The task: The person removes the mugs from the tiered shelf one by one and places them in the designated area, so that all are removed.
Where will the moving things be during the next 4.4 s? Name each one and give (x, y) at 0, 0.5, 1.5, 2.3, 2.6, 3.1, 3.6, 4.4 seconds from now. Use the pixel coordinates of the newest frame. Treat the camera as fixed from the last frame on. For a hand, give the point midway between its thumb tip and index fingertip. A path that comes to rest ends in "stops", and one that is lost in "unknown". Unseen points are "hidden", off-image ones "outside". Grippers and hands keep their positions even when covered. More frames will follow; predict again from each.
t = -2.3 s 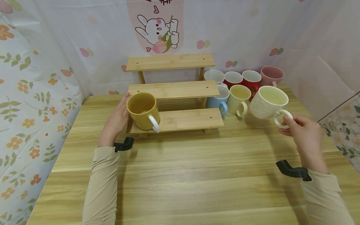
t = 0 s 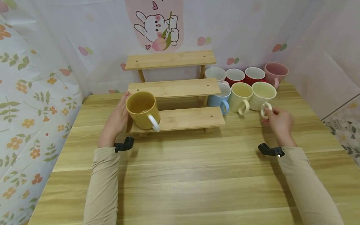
right hand: (269, 110) (269, 107) (274, 107) (246, 110) (230, 112) (224, 113) (200, 119) (156, 130)

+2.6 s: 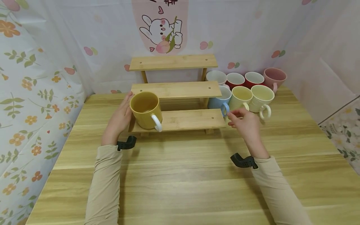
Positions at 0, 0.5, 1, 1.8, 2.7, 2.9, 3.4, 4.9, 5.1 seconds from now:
mustard mug with white handle: (146, 111) (146, 111) (146, 111) (146, 110) (148, 110) (151, 111) (162, 113) (241, 110) (249, 110)
right hand: (231, 114) (225, 114) (202, 120) (159, 129) (162, 125) (168, 122) (179, 123) (256, 127) (263, 127)

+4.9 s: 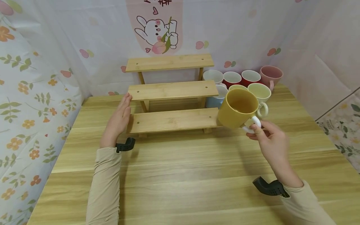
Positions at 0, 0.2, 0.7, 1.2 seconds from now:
mustard mug with white handle: (238, 109) (245, 108) (243, 113) (240, 113)

